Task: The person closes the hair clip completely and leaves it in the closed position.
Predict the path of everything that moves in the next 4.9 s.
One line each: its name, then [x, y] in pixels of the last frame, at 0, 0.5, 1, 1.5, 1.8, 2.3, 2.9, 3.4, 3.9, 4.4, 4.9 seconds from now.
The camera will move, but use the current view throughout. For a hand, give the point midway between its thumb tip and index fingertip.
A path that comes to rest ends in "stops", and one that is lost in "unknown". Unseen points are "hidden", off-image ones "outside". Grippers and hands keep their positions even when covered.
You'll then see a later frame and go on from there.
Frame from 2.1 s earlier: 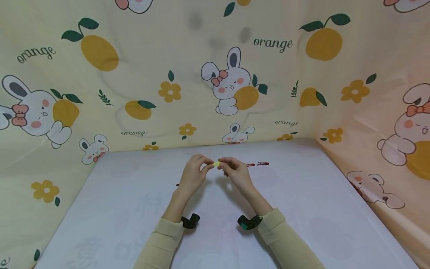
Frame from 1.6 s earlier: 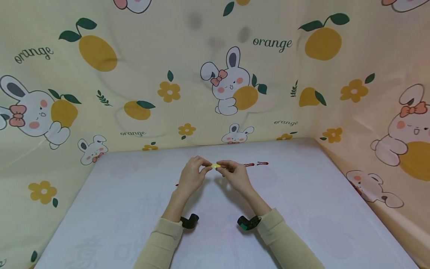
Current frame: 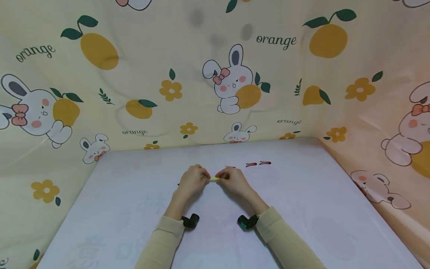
left hand: [213, 180] [213, 182] [213, 182] [214, 180] [215, 171] [219, 163] [227, 162] [231, 166] [231, 168] [229, 168] [228, 165]
right hand: [221, 179] [221, 180] [221, 181] [220, 179] [222, 170] [230, 158] [240, 157] [240, 163] [239, 166] [238, 168] [236, 164]

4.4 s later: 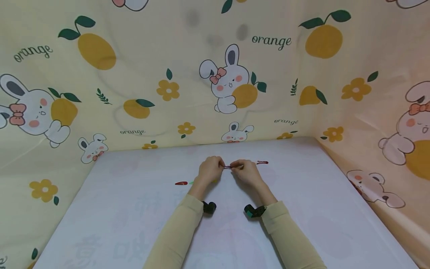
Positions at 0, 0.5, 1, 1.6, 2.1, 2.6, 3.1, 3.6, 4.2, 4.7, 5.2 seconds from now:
red snap hair clip: [227, 167] [225, 163] [223, 159] [222, 159] [222, 161] [221, 162] [220, 163] [221, 163] [222, 159] [223, 159] [226, 158]
left hand: [227, 167] [225, 164] [223, 159] [223, 159] [222, 161] [221, 162] [220, 163] [220, 163] [222, 159] [224, 159] [226, 158]
right hand: [235, 167] [234, 163] [231, 159] [230, 158] [229, 160] [229, 161] [228, 162] [228, 162] [230, 158] stops

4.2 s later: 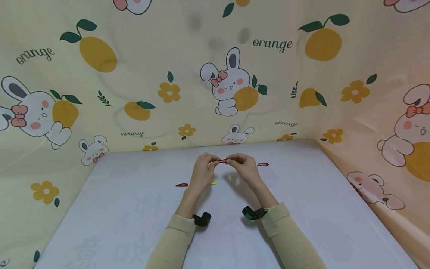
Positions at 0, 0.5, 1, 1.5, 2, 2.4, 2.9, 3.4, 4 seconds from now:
red snap hair clip: [222, 161] [224, 161] [227, 159] [229, 165] [229, 174] [229, 179] stops
left hand: [223, 161] [225, 160] [227, 160] [229, 165] [229, 174] [230, 178] [230, 181] [230, 181] [230, 175]
right hand: [231, 160] [232, 159] [232, 159] [236, 165] [236, 175] [236, 178] [236, 181] [236, 181] [238, 168]

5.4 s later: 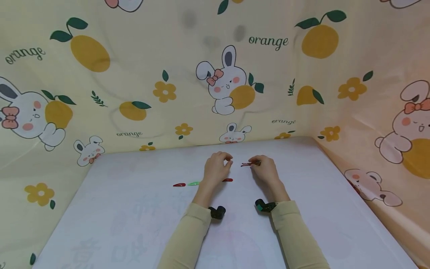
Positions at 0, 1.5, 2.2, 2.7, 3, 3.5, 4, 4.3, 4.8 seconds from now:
red snap hair clip: [247, 164] [241, 158] [235, 155] stops
right hand: [255, 163] [249, 157] [244, 153] [241, 153] [240, 153] [237, 154] [237, 155] [237, 154] [239, 152]

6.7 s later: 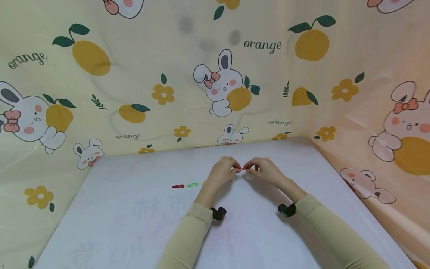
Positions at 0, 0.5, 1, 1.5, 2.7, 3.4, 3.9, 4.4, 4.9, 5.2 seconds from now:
red snap hair clip: [243, 169] [242, 176] [242, 177] [242, 178] [246, 178] stops
left hand: [244, 170] [243, 176] [243, 179] [243, 179] [252, 165] [256, 166] [258, 166] [257, 165] [257, 162] [258, 160]
right hand: [249, 170] [249, 177] [249, 178] [249, 177] [265, 161] [265, 164] [265, 165] [263, 166] [264, 161] [265, 160]

